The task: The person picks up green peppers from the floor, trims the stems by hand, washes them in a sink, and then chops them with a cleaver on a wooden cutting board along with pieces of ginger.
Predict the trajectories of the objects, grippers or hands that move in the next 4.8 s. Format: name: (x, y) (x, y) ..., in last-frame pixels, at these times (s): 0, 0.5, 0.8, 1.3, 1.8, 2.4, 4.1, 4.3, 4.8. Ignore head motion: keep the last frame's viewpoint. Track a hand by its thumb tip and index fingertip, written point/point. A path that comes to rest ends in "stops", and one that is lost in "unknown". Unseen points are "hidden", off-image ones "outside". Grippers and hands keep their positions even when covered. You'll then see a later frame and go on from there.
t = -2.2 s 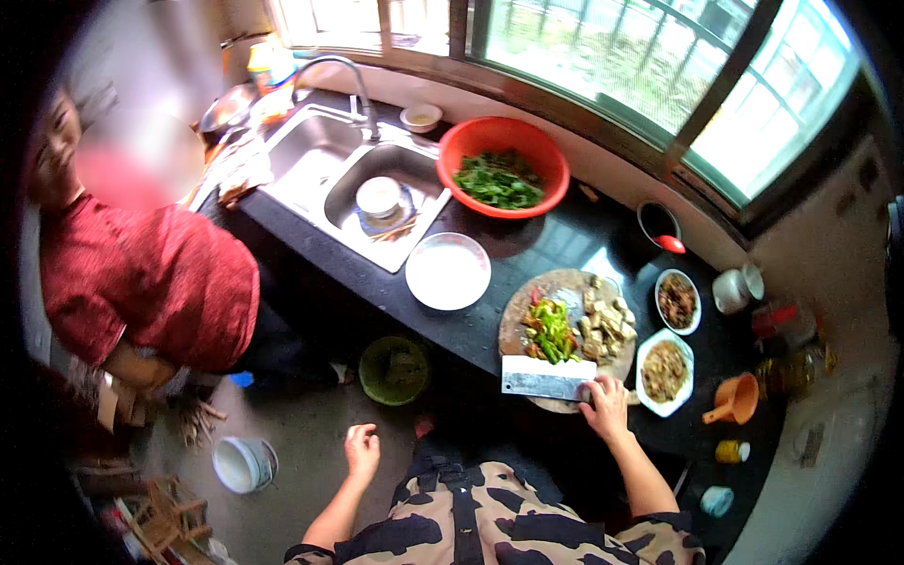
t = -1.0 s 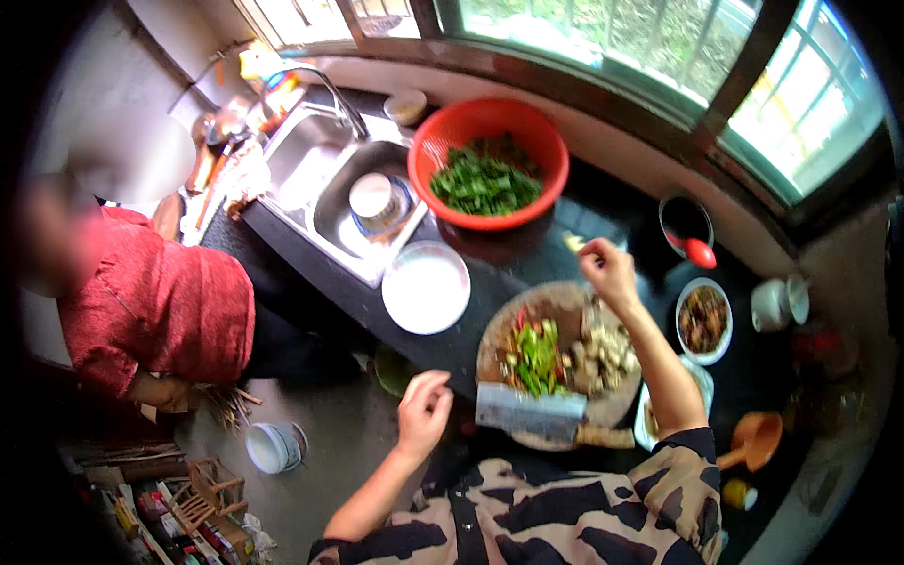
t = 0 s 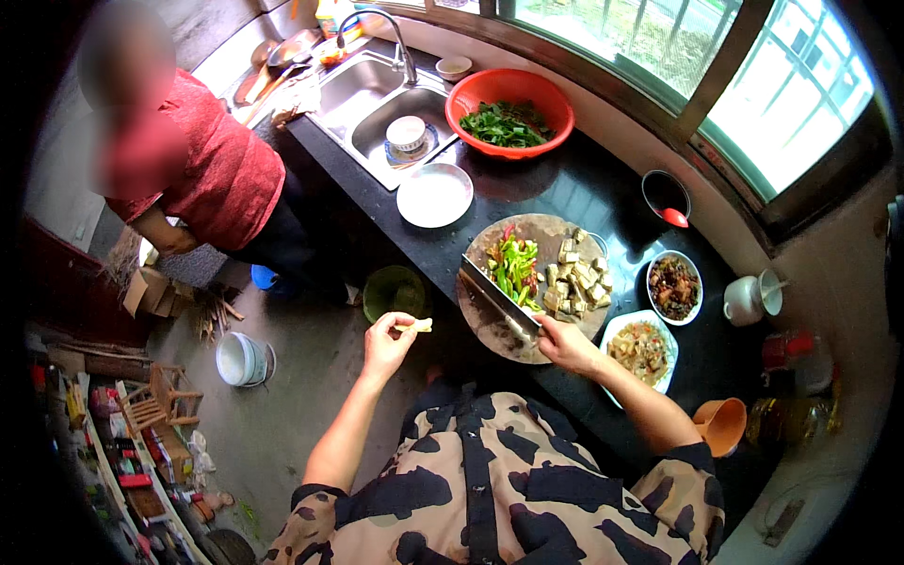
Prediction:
steel cleaver: (500, 299) (512, 264) (551, 281) (570, 315) (569, 315) (520, 323) (517, 296) stops
piece of ginger: (421, 325) (442, 346) (459, 333) hidden hidden (465, 325) hidden hidden (513, 316)
pile of chopped green and red peppers: (514, 266) (530, 250) (520, 257) (520, 257) (523, 246) stops
left hand: (412, 330)/(411, 323) (431, 350)/(431, 340) (447, 338)/(448, 331) (521, 325)/(526, 319) (530, 290)/(533, 284) (458, 328)/(460, 321) (509, 317)/(509, 314) stops
right hand: (540, 341)/(532, 321) (535, 312)/(536, 294) (572, 342)/(571, 325) (587, 366)/(586, 352) (589, 372)/(589, 353) (570, 357)/(562, 341) (546, 337)/(552, 324) (542, 336)/(548, 322) (544, 328)/(551, 318)

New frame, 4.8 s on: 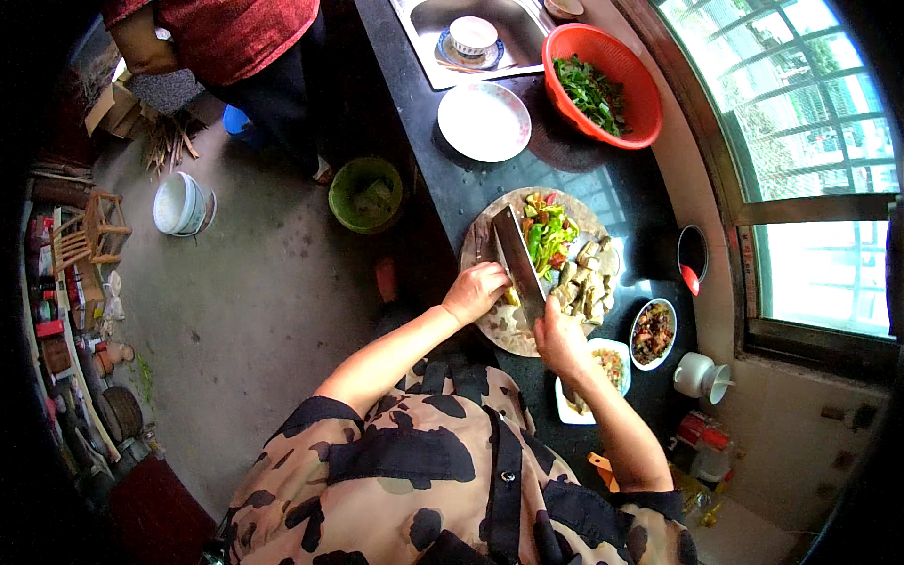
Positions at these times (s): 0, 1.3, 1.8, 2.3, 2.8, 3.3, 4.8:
steel cleaver: (518, 264) (536, 260) (541, 271) (529, 264) (525, 262) (520, 262) (538, 283)
right hand: (535, 322)/(546, 315) (538, 319)/(548, 314) (552, 330)/(562, 322) (551, 325)/(559, 318) (541, 325)/(550, 316) (531, 325)/(542, 314) (545, 341)/(554, 336)

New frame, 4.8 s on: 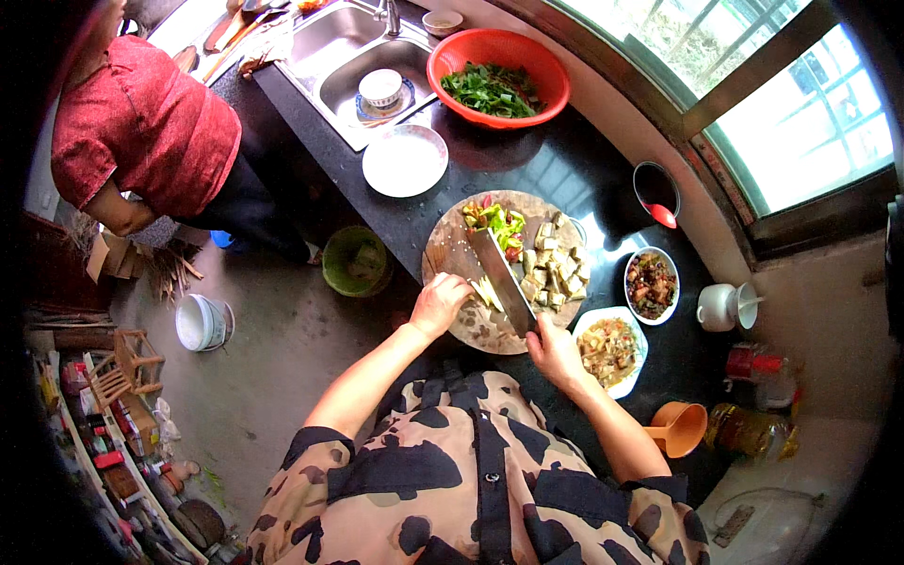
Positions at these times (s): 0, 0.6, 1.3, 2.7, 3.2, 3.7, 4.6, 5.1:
steel cleaver: (503, 282) (477, 273) (472, 273) (479, 266) (472, 276) (490, 267) (463, 309) (462, 297)
piece of ginger: (484, 292) (485, 302) (485, 312) hidden hidden (485, 292) (502, 293) (502, 293)
left hand: (466, 299)/(470, 292) (470, 307)/(475, 301) (475, 308)/(476, 305) (476, 308)/(480, 303) (476, 312)/(479, 307) (480, 305)/(482, 302) (322, 341)/(323, 332) (309, 198)/(312, 193)
right hand: (530, 333)/(539, 325) (513, 321)/(520, 311) (512, 327)/(519, 313) (514, 317)/(523, 304) (506, 328)/(514, 315) (516, 323)/(527, 313) (505, 364)/(512, 343) (506, 366)/(521, 345)

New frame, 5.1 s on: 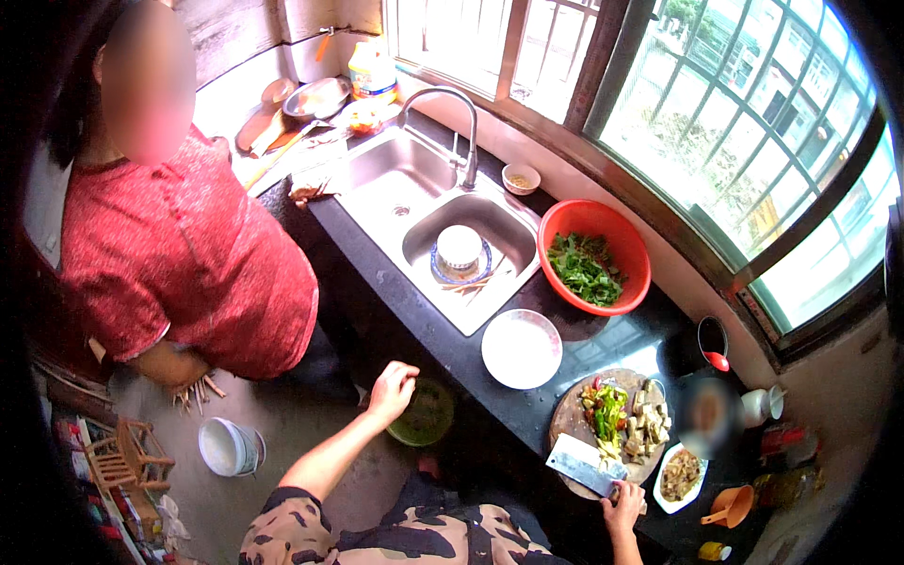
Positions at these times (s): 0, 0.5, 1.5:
steel cleaver: (586, 466) (595, 421) (595, 421)
left hand: (412, 380)/(416, 374) (515, 205)/(512, 191) (507, 196)/(502, 194)
right hand: (604, 503)/(618, 485) (616, 444)/(632, 433) (611, 420)/(617, 411)

